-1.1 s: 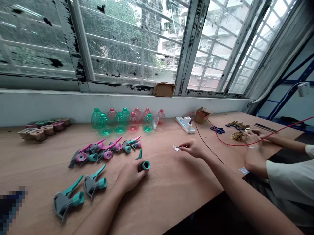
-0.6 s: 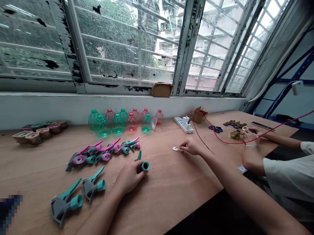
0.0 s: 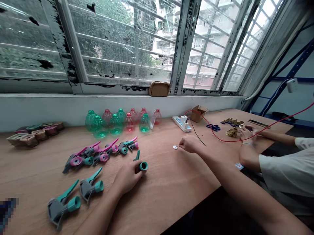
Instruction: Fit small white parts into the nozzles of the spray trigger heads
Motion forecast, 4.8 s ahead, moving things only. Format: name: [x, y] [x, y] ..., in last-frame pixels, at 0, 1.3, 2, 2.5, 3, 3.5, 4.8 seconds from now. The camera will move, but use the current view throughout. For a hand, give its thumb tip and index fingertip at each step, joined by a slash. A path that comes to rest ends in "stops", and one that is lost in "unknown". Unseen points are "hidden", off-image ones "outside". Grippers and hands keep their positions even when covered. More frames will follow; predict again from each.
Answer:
teal and grey spray trigger head: [139, 164] [107, 183] stops
pink and grey spray trigger head: [74, 161] [74, 161] [110, 147] [141, 167] [140, 164] stops
metal tweezers: [180, 146] [150, 156] [152, 152] [153, 154] [150, 163] stops
small white washer: hidden hidden [115, 148] [131, 157] [143, 164] stops
left hand: [144, 170]/[142, 172] [99, 171]/[104, 162] [117, 153]/[116, 148] [141, 172]/[144, 166] [141, 168]/[145, 164] stops
right hand: [180, 146]/[182, 148] [152, 158]/[148, 157] [154, 155]/[150, 154] [155, 156]/[152, 156] [152, 164]/[148, 165] [153, 163]/[152, 165] [153, 163]/[159, 170]

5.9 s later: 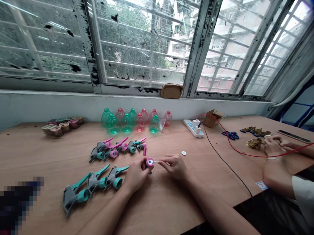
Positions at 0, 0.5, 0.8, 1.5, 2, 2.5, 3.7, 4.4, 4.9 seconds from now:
pink and grey spray trigger head: [147, 162] [146, 161] [147, 160] [150, 164] [150, 163] [150, 163] [151, 164] [137, 173] [121, 174]
metal tweezers: [158, 162] [157, 160] [157, 160] [157, 163] [185, 150] [190, 151] [187, 149] [159, 152] [162, 152]
small white washer: [150, 162] [150, 161] [150, 160] [152, 163] [180, 148] [183, 151] stops
left hand: [153, 166]/[152, 165] [152, 164]/[151, 165] [153, 164]/[152, 164] [155, 167]/[155, 167] [154, 168]/[153, 169] [154, 168]/[153, 169] [154, 168]/[154, 168] [138, 177]/[139, 180] [114, 152]/[115, 148]
right hand: [159, 162]/[158, 165] [158, 161]/[156, 162] [159, 161]/[158, 166] [157, 164]/[155, 166] [183, 151]/[183, 155] [191, 152]/[193, 157] [187, 148]/[191, 150] [159, 153]/[157, 154] [162, 153]/[159, 154]

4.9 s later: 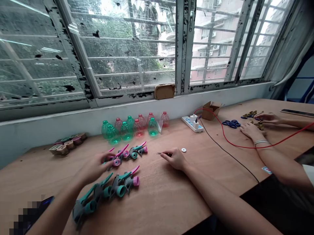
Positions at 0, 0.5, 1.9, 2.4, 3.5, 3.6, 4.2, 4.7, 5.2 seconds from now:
pink and grey spray trigger head: [108, 156] [105, 152] [156, 167] [155, 169] [157, 170] stops
metal tweezers: [161, 153] [160, 152] [164, 150] [164, 160] [167, 169] [167, 169] [168, 171] [169, 173] [168, 174]
small white washer: hidden hidden [159, 168] [159, 170] [161, 172] stops
left hand: [115, 162]/[117, 158] [108, 153]/[109, 152] [159, 171]/[161, 170] [158, 174]/[161, 173] [159, 175]/[164, 173] [159, 176]/[164, 173] [160, 177]/[163, 178] stops
right hand: [162, 155]/[160, 157] [162, 153]/[160, 155] [165, 151]/[164, 154] [165, 160]/[165, 162] [169, 168]/[175, 172] [169, 169]/[176, 173] [172, 172]/[173, 174] [172, 173]/[173, 177] [171, 174]/[170, 177]

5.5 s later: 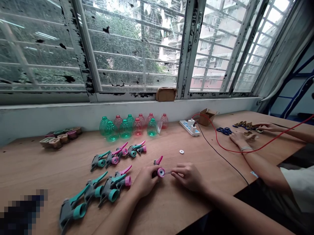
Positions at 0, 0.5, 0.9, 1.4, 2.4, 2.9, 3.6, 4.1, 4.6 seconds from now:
metal tweezers: [169, 172] [168, 174] [168, 172] [169, 173] [167, 172] [189, 148] [186, 150] stops
small white washer: [161, 172] [161, 173] [161, 172] [161, 173] [163, 173] [184, 146] [181, 151] stops
right hand: [173, 173]/[172, 176] [172, 173]/[175, 181] [172, 172]/[174, 179] [171, 173]/[173, 181] [168, 174]/[166, 177] [189, 150]/[188, 152] [186, 150]/[191, 154] stops

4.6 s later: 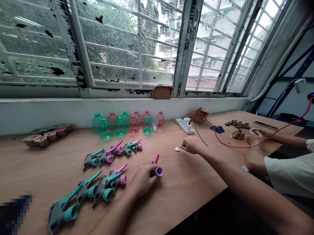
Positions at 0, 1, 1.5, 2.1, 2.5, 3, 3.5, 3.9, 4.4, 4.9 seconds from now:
pink and grey spray trigger head: [156, 170] [153, 174] [128, 176] stops
teal and grey spray trigger head: [91, 161] [91, 161] [91, 161] [99, 146] [161, 166] [154, 162] [157, 166] [158, 167] [159, 168] [160, 169]
metal tweezers: [181, 148] [161, 147] [161, 153] [162, 149] [165, 147] [165, 149] [168, 165] [168, 164] [168, 167] [170, 167]
small white washer: hidden hidden hidden hidden [165, 168] [157, 164] [161, 168] [161, 169] [163, 169] [164, 170]
left hand: [157, 176]/[161, 176] [154, 178]/[156, 178] [120, 163]/[123, 158] [107, 152]/[106, 150] [163, 172]/[166, 170] [156, 169]/[159, 163] [161, 172]/[163, 170] [161, 172]/[163, 173] [161, 174]/[165, 173] [161, 175]/[166, 173]
right hand: [182, 147]/[186, 150] [163, 148]/[162, 152] [162, 154]/[160, 156] [164, 151]/[162, 153] [167, 149]/[164, 150] [168, 152]/[165, 152] [171, 165]/[173, 168] [171, 164]/[175, 168] [172, 164]/[175, 167] [173, 166]/[173, 169]

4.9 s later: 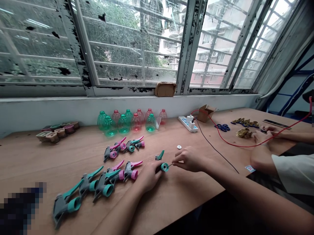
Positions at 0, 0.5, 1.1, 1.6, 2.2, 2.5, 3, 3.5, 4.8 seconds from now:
right hand: [174, 164]/[174, 166] [175, 163]/[177, 166] [174, 165]/[179, 168] [176, 167]/[176, 170] [175, 168]/[175, 173] [174, 166]/[175, 172] [173, 167]/[172, 172] [173, 166]/[173, 173] [171, 168]/[167, 171]

